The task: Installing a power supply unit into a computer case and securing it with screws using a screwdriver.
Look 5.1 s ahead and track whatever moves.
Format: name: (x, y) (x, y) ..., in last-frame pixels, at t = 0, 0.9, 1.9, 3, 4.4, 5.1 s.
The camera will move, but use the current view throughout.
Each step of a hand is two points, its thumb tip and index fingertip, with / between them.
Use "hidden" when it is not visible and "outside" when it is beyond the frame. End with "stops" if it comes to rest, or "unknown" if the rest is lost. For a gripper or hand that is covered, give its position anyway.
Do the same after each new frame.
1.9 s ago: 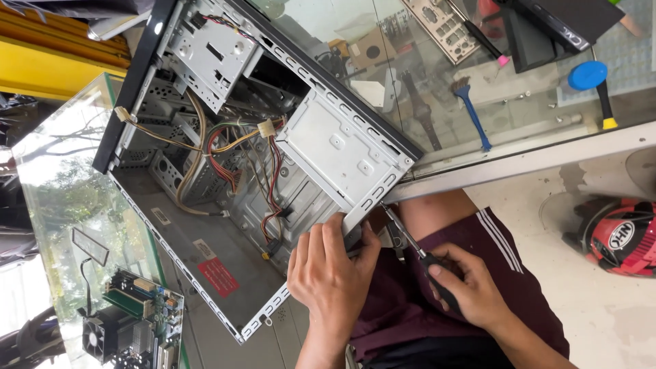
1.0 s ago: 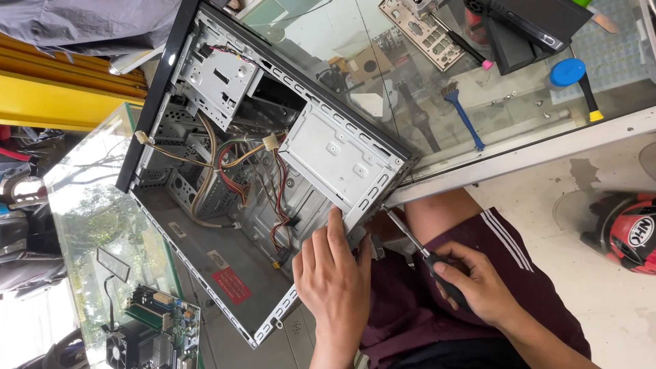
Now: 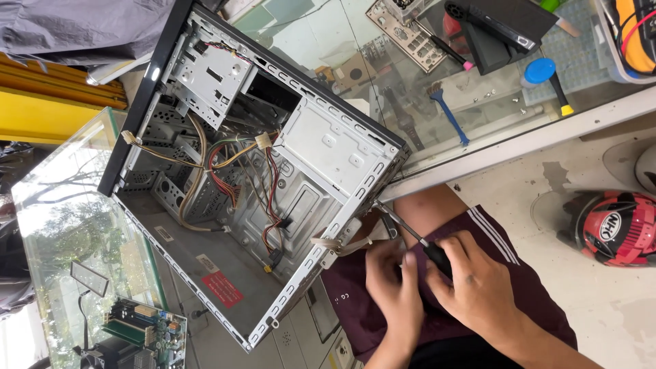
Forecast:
black-handled screwdriver: (428, 247) (434, 246) (422, 255) (402, 308) (474, 273) (466, 268)
small silver screw: (376, 203) (378, 203) (395, 207) (375, 207) (382, 238) (378, 218)
left hand: (408, 252)/(398, 243) (405, 210)/(393, 206) (397, 222)/(387, 198) (377, 283)/(377, 258) (375, 242)/(391, 239) (373, 226)/(387, 216)
right hand: (430, 263)/(440, 248) (454, 267)/(458, 255) (405, 216)/(403, 201) (376, 208)/(382, 211) (496, 306)/(490, 266) (486, 293)/(497, 265)

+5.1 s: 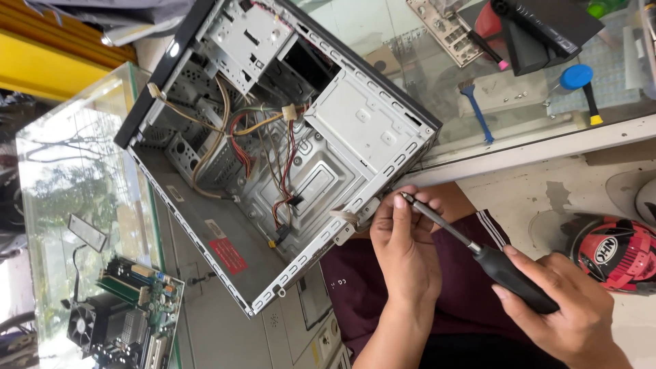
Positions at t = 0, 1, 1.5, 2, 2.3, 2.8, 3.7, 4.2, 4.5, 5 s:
black-handled screwdriver: (482, 253) (465, 249) (462, 249) (464, 248) (472, 241) (465, 246) (464, 246) (469, 249) (468, 246) (473, 241)
small silver screw: (402, 194) (392, 185) (398, 181) (398, 183) (401, 178) (396, 184) (396, 183) (399, 184) (397, 181) (403, 181)
left hand: (398, 199)/(412, 192) (388, 192)/(400, 183) (400, 199)/(404, 189) (391, 245)/(378, 245) (379, 184)/(374, 168) (381, 178)/(373, 166) (379, 178)/(371, 166) (378, 178)/(370, 164) (378, 177)/(370, 167) (371, 178)/(369, 168)
right hand: (498, 279)/(515, 251) (484, 281)/(495, 250) (501, 268)/(468, 264) (474, 273)/(491, 248) (484, 267)/(501, 243) (476, 269)/(491, 245) (484, 275)/(487, 240) (501, 267)/(476, 252) (506, 271)/(482, 259) (508, 254)/(484, 233)

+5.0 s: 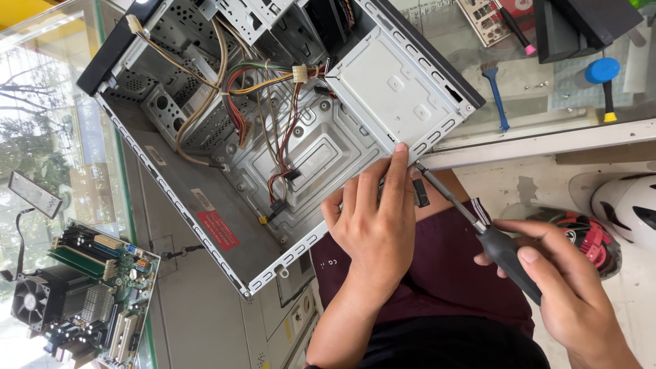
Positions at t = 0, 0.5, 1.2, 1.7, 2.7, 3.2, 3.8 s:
left hand: (401, 159)/(402, 148) (404, 157)/(401, 151) (430, 221)/(417, 214) (453, 208)/(453, 213) (459, 201)/(450, 203) stops
right hand: (523, 247)/(495, 225) (506, 238)/(479, 243) (500, 267)/(494, 246) (520, 258)/(488, 242) (494, 263)/(494, 227) (499, 264)/(490, 231) (509, 263)/(489, 234)

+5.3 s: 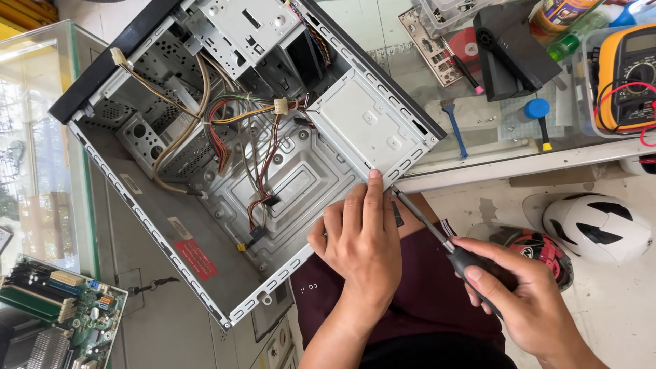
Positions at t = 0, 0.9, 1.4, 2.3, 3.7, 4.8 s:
black-handled screwdriver: (453, 251) (542, 260) (595, 241) outside (484, 264) (485, 250)
left hand: (376, 181)/(376, 175) (504, 182)/(507, 168) (555, 171)/(557, 154) (530, 165)/(547, 144) (426, 221)/(423, 216) (427, 203)/(427, 198)
right hand: (471, 272)/(453, 242) (562, 287)/(542, 250) (610, 271)/(595, 238) outside (497, 285)/(487, 253) (500, 275)/(494, 246)

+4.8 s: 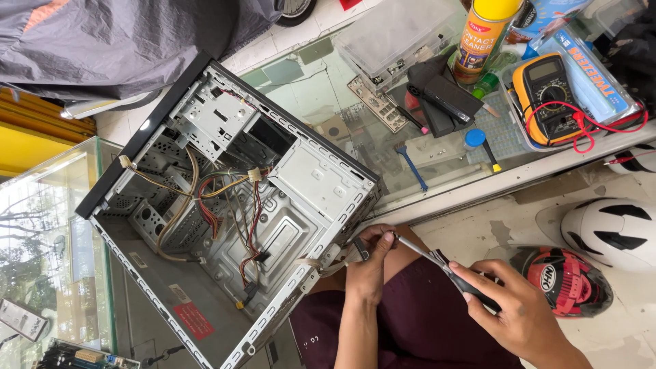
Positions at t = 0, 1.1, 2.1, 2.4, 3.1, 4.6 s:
black-handled screwdriver: (449, 270) (427, 254) (429, 241) (431, 236) (429, 237) (426, 240)
small silver screw: (395, 236) (384, 211) (382, 207) (383, 208) (380, 205) (380, 203)
left hand: (390, 233)/(391, 229) (379, 212)/(386, 210) (375, 204)/(382, 203) (376, 204)/(382, 205) (397, 228)/(395, 225) (409, 225)/(410, 231)
right hand: (470, 292)/(454, 264) (439, 278)/(427, 250) (445, 260)/(430, 237) (447, 249)/(428, 224) (451, 241)/(428, 234) (439, 273)/(450, 248)

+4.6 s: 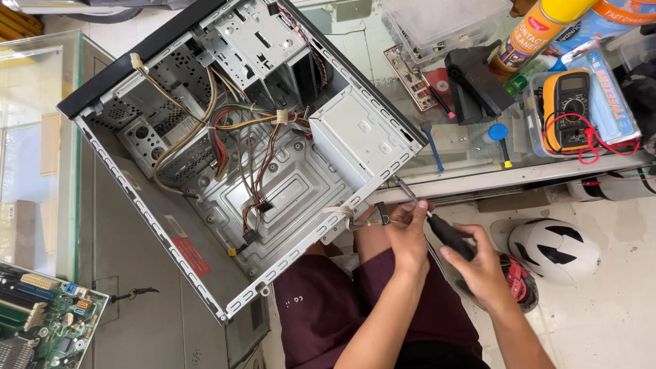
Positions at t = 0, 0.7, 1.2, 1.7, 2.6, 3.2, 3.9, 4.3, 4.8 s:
left hand: (423, 201)/(422, 208) (426, 202)/(435, 202) (427, 198)/(432, 195) (427, 202)/(429, 200) (388, 184)/(366, 183) stops
right hand: (442, 250)/(453, 231) (466, 227)/(449, 232) (471, 223)/(450, 255) (457, 238)/(451, 231) (457, 238)/(460, 216) stops

